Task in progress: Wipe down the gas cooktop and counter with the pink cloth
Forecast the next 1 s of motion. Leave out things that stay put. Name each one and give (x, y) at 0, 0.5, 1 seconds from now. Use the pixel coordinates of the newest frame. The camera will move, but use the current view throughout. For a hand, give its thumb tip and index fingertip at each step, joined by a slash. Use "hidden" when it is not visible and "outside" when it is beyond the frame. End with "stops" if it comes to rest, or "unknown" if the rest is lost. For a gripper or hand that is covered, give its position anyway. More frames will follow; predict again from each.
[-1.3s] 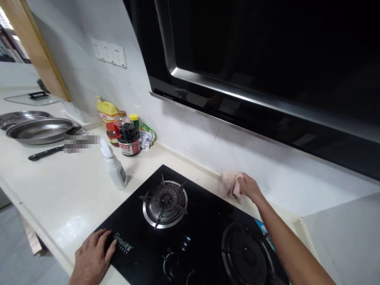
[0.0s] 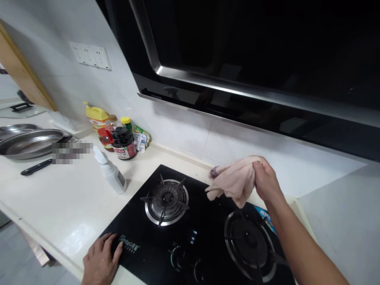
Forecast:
pink cloth: (236, 180) (201, 230) hidden
right hand: (252, 162)/(246, 161) (193, 243)/(193, 217) unknown

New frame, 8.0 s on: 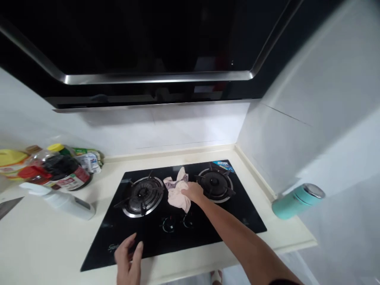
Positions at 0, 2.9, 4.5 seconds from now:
pink cloth: (179, 192) outside hidden
left hand: (139, 242)/(134, 234) outside/(254, 282) unknown
right hand: (182, 191)/(185, 189) outside/(282, 281) outside

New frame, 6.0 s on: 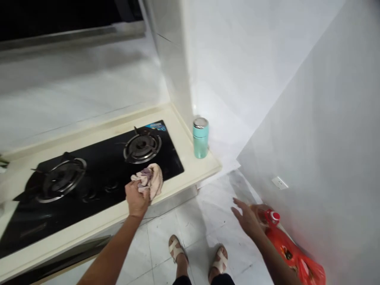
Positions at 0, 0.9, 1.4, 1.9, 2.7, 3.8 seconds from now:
pink cloth: (150, 180) (137, 191) (157, 187) (168, 174) (199, 184) (154, 184)
left hand: (146, 187)/(143, 182) (123, 181)/(129, 183) (93, 220)/(97, 215) (78, 214)/(76, 213) (81, 213)/(77, 215) (80, 216)/(76, 219)
right hand: (233, 208)/(232, 200) (153, 172)/(158, 171) (145, 202)/(150, 184) (165, 173)/(166, 156) (198, 185)/(197, 178) (143, 194)/(143, 188)

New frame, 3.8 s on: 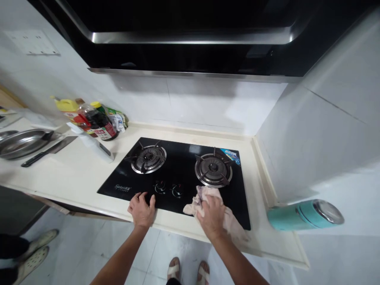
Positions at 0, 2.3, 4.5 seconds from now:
pink cloth: (213, 211) hidden (196, 199)
left hand: (151, 195)/(146, 193) (293, 186)/(276, 170) unknown
right hand: (199, 213)/(201, 207) (197, 242)/(193, 226) (192, 197)/(193, 190)

